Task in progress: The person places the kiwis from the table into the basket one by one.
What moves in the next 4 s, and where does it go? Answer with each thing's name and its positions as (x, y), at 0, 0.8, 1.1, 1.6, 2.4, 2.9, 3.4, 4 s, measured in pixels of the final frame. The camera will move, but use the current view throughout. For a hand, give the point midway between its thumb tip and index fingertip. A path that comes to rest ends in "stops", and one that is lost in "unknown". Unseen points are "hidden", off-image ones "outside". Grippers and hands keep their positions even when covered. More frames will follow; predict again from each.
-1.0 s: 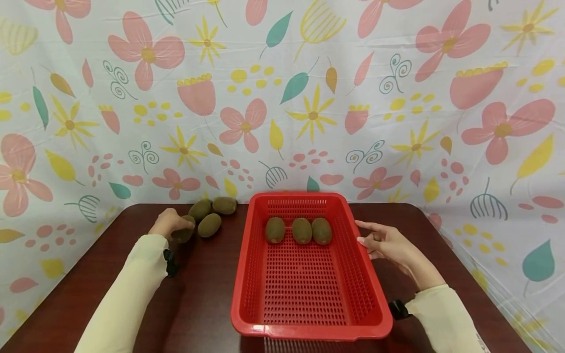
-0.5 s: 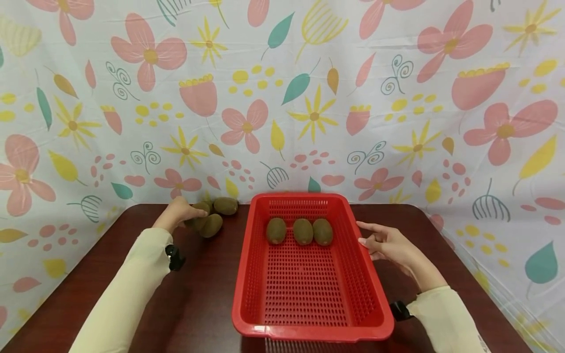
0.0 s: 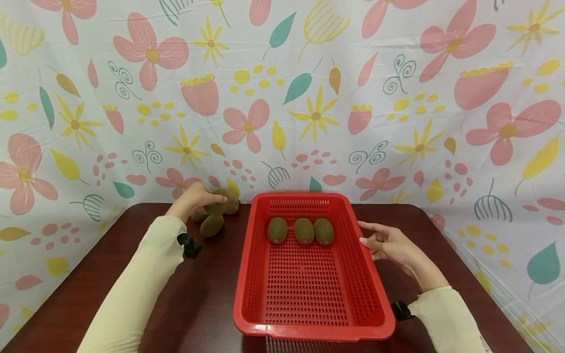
brown kiwi: (217, 202) (271, 191) (289, 197) (316, 215) (326, 244) (327, 255) stops
left hand: (228, 200) (284, 189) (301, 191) (328, 210) (342, 237) (347, 248) (343, 243) (317, 206)

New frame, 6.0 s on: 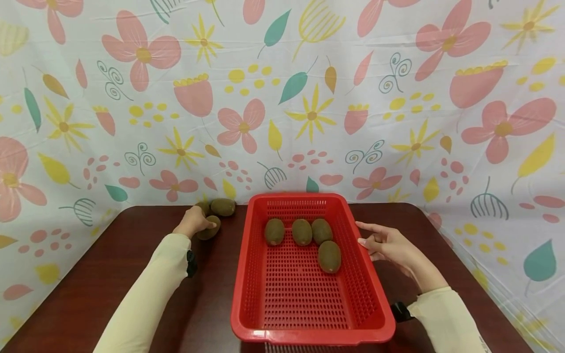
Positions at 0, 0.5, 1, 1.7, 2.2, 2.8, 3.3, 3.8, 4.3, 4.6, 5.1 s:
brown kiwi: (208, 227) (209, 229) (210, 229) (211, 223) (220, 212) (251, 195) (280, 203) (296, 227) (302, 249) (304, 256) (305, 258)
left hand: (219, 224) (219, 222) (221, 224) (220, 216) (233, 205) (265, 191) (291, 200) (310, 218) (322, 246) stops

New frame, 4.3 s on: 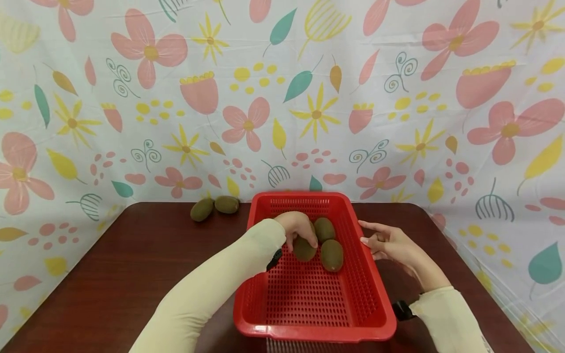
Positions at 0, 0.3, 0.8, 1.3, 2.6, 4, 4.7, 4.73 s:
left hand: (324, 245) (325, 252) (324, 249) (320, 240) (233, 188) (210, 207) (214, 209) (214, 210)

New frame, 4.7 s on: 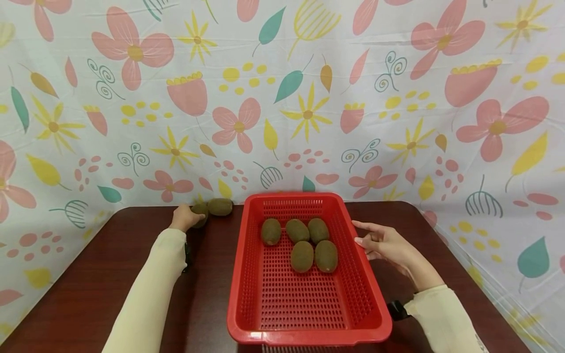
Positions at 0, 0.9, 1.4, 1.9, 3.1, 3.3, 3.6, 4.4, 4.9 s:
brown kiwi: (199, 215) (196, 208) (205, 203) (226, 199) (269, 232) (272, 233) (276, 232) (281, 234) (283, 239)
left hand: (206, 213) (204, 206) (212, 198) (233, 194) (283, 226) (286, 228) (290, 227) (294, 227) (296, 227)

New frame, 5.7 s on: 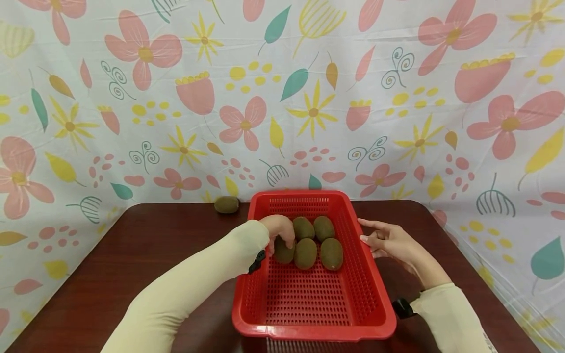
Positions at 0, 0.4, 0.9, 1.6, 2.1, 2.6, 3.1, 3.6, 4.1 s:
left hand: (300, 242) (292, 245) (286, 224) (251, 193) (231, 193) (236, 199) (237, 203) (236, 209) (236, 212)

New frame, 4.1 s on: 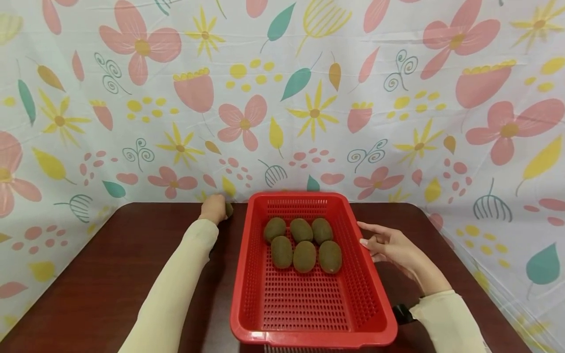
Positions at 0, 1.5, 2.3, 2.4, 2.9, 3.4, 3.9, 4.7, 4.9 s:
brown kiwi: (226, 210) (226, 210) (221, 209) (223, 206) (226, 195) (252, 187) (286, 193) (326, 255) (327, 267)
left hand: (232, 212) (234, 214) (235, 206) (235, 203) (237, 191) (266, 181) (297, 191) (340, 252) (342, 264)

